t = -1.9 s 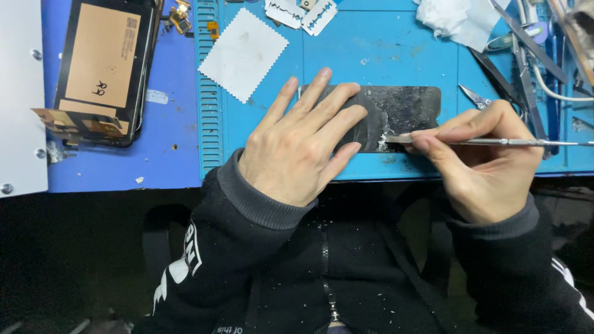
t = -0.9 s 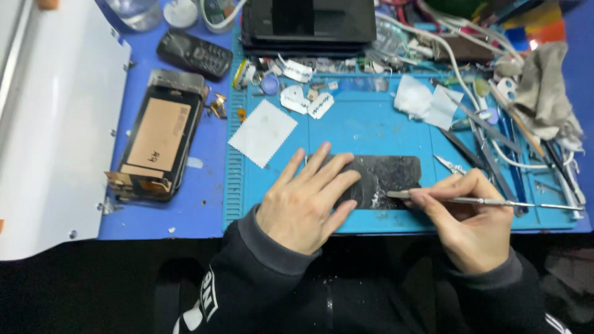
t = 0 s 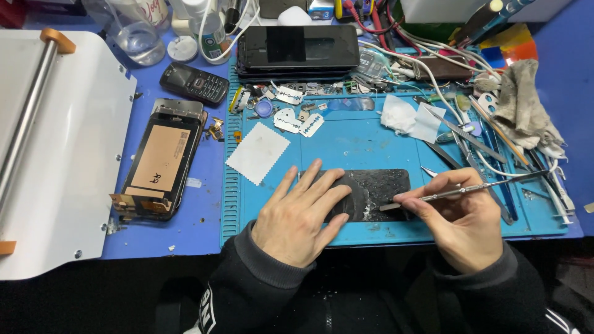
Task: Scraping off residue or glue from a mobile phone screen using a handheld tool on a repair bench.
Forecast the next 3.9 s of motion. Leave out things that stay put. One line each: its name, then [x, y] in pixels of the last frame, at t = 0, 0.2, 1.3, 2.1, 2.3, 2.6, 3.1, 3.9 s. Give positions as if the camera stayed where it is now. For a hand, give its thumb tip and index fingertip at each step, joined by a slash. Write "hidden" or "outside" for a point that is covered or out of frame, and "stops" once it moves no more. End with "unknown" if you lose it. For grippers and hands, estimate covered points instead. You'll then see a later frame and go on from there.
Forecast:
metal scraper knife with flat blade: [462, 190] [466, 194] [458, 200] [464, 202] [460, 202] [465, 202] [449, 202] [451, 205]
right hand: [413, 202]/[432, 189] [414, 199]/[433, 194] [406, 203]/[424, 202] [413, 204]/[426, 203] [409, 206]/[423, 204] [412, 204]/[426, 203] [400, 201]/[425, 203] [408, 200]/[431, 199]

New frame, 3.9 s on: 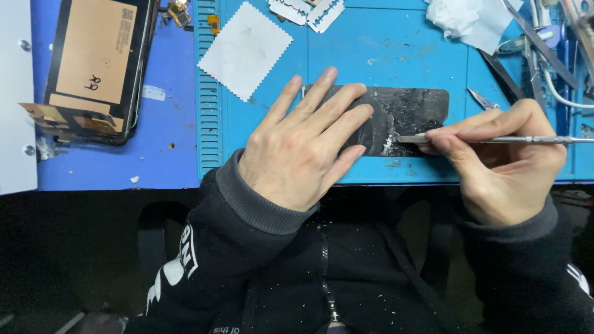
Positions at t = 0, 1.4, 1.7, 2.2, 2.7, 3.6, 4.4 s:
right hand: [443, 131]/[479, 131] [446, 128]/[480, 130] [443, 130]/[475, 130] [439, 132]/[469, 133] [432, 133]/[465, 132] [432, 133]/[466, 136] [433, 131]/[464, 137]

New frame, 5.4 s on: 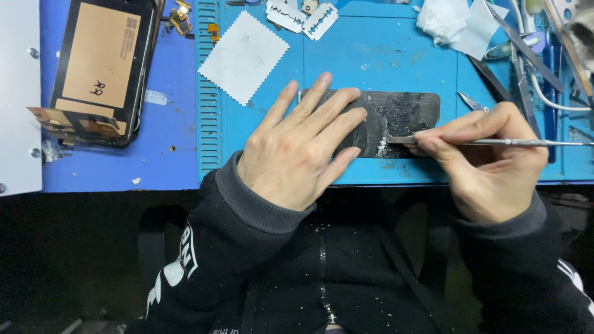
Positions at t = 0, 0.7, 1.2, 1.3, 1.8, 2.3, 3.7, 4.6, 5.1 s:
right hand: [431, 134]/[459, 143] [442, 131]/[472, 132] [432, 134]/[458, 140] [441, 131]/[473, 133] [431, 136]/[459, 142] [428, 131]/[457, 131] [435, 131]/[468, 137] stops

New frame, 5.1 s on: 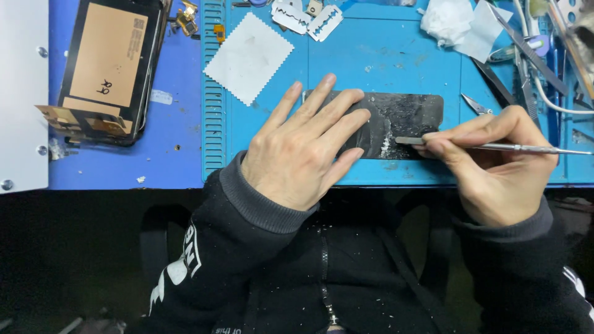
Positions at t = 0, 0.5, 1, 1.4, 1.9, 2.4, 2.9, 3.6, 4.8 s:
metal scraper knife with flat blade: [501, 147] [493, 146] [517, 138] [506, 147] [503, 135] [490, 129] [501, 133] [493, 132] [495, 131]
right hand: [441, 135]/[473, 138] [432, 135]/[461, 142] [454, 128]/[495, 114] [446, 133]/[485, 121] [443, 125]/[478, 122] [430, 126]/[461, 128] [439, 126]/[473, 131] [431, 128]/[462, 126] [433, 127]/[464, 126]

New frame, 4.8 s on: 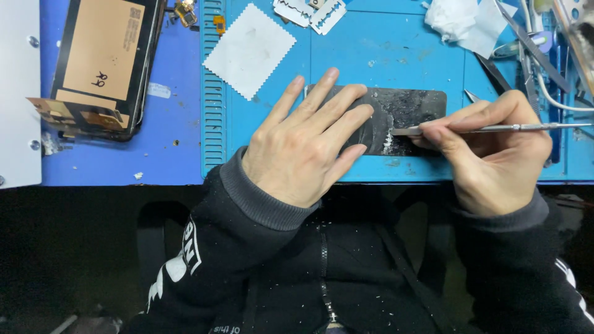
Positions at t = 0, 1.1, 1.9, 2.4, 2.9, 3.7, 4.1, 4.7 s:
right hand: [436, 124]/[468, 122] [438, 123]/[472, 124] [431, 125]/[463, 126] [440, 122]/[471, 124] [438, 122]/[470, 126] [431, 131]/[454, 133] [427, 127]/[447, 129] [420, 130]/[443, 130]

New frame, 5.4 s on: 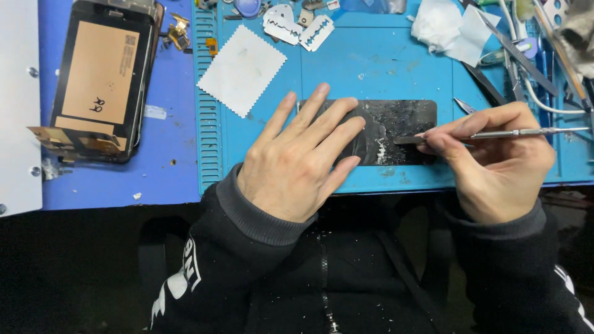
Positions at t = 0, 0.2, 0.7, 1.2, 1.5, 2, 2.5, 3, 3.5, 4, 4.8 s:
metal scraper knife with flat blade: [499, 135] [489, 133] [483, 135] [476, 132] [477, 132] [479, 137] [489, 135] [483, 135] [476, 134] [482, 139] [486, 135]
right hand: [442, 131]/[471, 126] [431, 129]/[464, 125] [426, 129]/[458, 127] [417, 129]/[449, 124] [416, 129]/[447, 127] [418, 130]/[453, 128] [429, 126]/[460, 127] [424, 128]/[451, 129] [415, 127]/[448, 126] [421, 131]/[453, 132] [422, 127]/[458, 127]

